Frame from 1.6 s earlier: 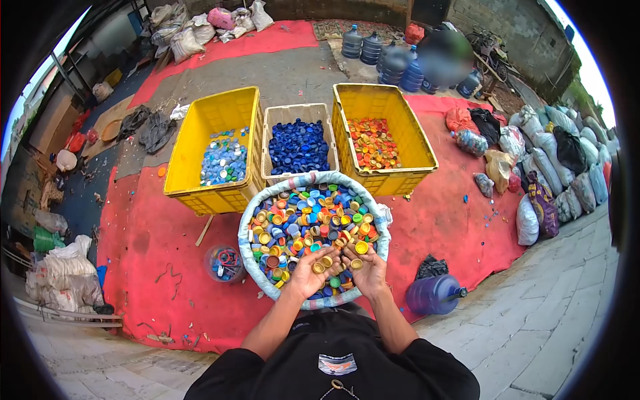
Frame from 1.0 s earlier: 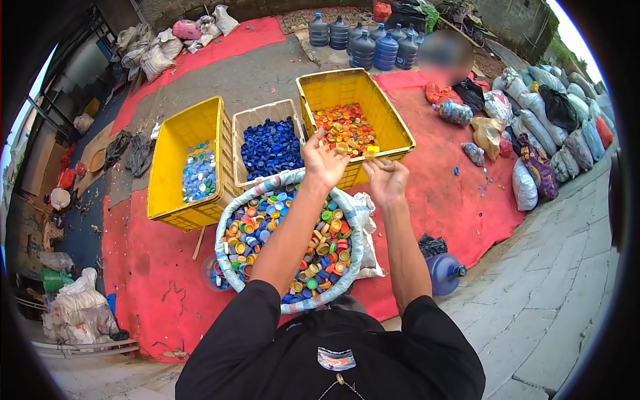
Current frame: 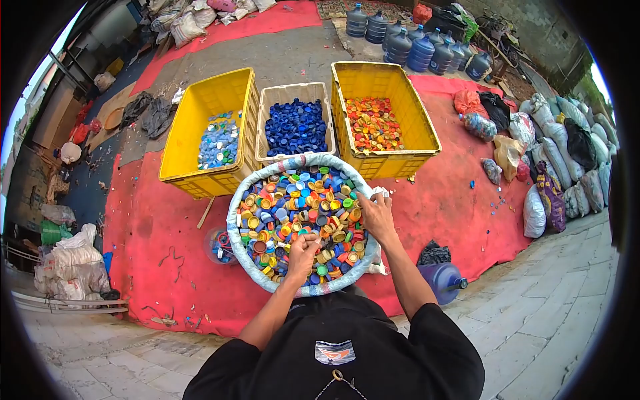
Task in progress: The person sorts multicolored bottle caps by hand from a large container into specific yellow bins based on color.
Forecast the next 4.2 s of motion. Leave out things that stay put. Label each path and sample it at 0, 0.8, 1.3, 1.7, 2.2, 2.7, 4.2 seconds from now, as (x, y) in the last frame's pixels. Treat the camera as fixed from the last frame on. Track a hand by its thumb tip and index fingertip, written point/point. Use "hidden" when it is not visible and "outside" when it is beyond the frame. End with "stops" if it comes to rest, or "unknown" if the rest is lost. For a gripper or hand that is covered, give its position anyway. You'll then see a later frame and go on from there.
bunch of gold bottle caps: hidden (394, 250) (386, 275) (385, 274) (384, 272) (384, 270) (362, 255)
bunch of gold bottle caps: hidden hidden hidden (335, 212) (308, 244) hidden (326, 248)
left hand: (319, 240)/(318, 238) (355, 216)/(346, 205) (359, 214)/(351, 201) (335, 208)/(338, 203) (317, 243)/(314, 243) (355, 258)/(363, 246) (326, 237)/(334, 234)
right hand: (366, 210)/(360, 194) (397, 250)/(410, 233) (393, 265)/(387, 255) (367, 257)/(376, 244) (361, 247)/(366, 236) (388, 266)/(385, 253) (376, 263)/(363, 242)

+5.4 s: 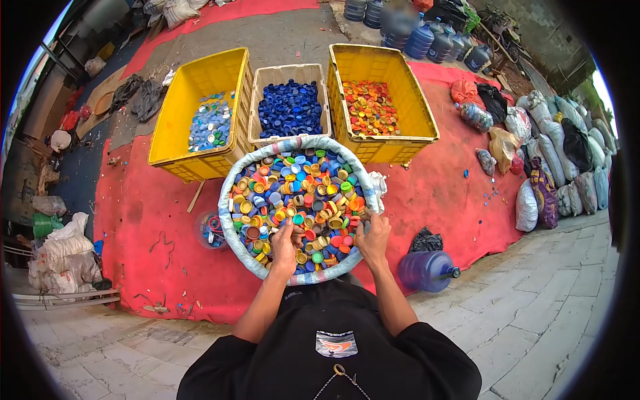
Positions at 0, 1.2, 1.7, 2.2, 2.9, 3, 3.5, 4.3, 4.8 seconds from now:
bunch of orange bottle caps: hidden (361, 251) (357, 240) (353, 229) (375, 255) (373, 255) (368, 247) hidden hidden
bunch of red bottle caps: hidden hidden (286, 237) (290, 241) (310, 239) (313, 238) (328, 236) hidden hidden
left hand: (288, 220)/(298, 230) (315, 238)/(304, 221) (279, 223)/(288, 226) (307, 236)/(303, 231) (339, 243)/(338, 234) (340, 243)/(340, 233) (330, 227)/(337, 223) (333, 102)/(342, 110) (292, 228)/(292, 232)
right hand: (361, 223)/(366, 211) (369, 247)/(362, 235) (334, 244)/(347, 232) (347, 233)/(353, 222) (383, 245)/(375, 236) (380, 244)/(373, 235) (376, 249)/(370, 231) (414, 155)/(414, 145) (347, 235)/(351, 222)

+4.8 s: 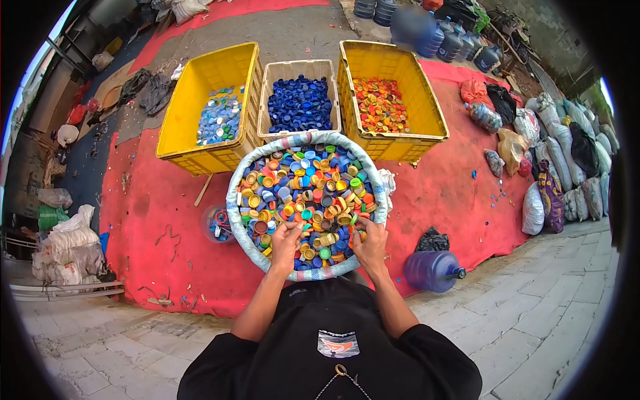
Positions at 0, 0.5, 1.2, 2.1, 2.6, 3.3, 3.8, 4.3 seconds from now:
bunch of gold bottle caps: hidden hidden hidden (297, 224) hidden hidden (336, 206) (333, 225)
left hand: (301, 223)/(300, 227) (309, 232)/(308, 233) (335, 218)/(326, 201) (292, 216)/(300, 215) (307, 217)/(308, 219) (342, 216)/(336, 200) (341, 206)/(339, 204) (328, 208)/(341, 210)
right hand: (356, 232)/(360, 219) (348, 222)/(350, 204) (389, 243)/(380, 233) (348, 222)/(359, 200) (346, 219)/(358, 192) (377, 240)/(375, 227) (376, 240)/(371, 227) (381, 236)/(369, 221)

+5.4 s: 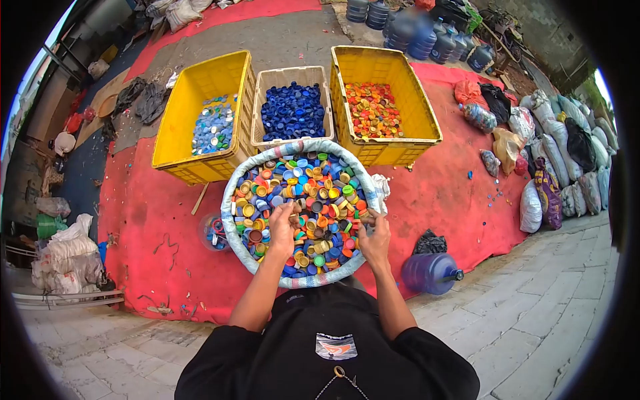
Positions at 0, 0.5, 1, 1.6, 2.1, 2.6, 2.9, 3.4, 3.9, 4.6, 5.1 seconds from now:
bunch of gold bottle caps: hidden hidden hidden hidden (309, 246) (306, 247) (279, 249) (279, 262) hidden hidden (279, 245)
left hand: (290, 203)/(294, 205) (303, 245)/(303, 244) (307, 236)/(306, 233) (314, 239)/(314, 237) (305, 245)/(313, 239) (301, 245)/(309, 240) (276, 238)/(284, 237) (279, 243)/(282, 248) (310, 256)/(300, 244) (324, 251)/(320, 234) (276, 228)/(290, 227)
right hand: (362, 226)/(370, 210) (342, 224)/(341, 198) (333, 227)/(333, 202) (332, 228)/(331, 207) (314, 255)/(327, 231) (312, 253)/(320, 230) (334, 217)/(348, 193) (328, 252)/(316, 229) (332, 246)/(324, 223) (363, 253)/(352, 244) (320, 253)/(325, 240)

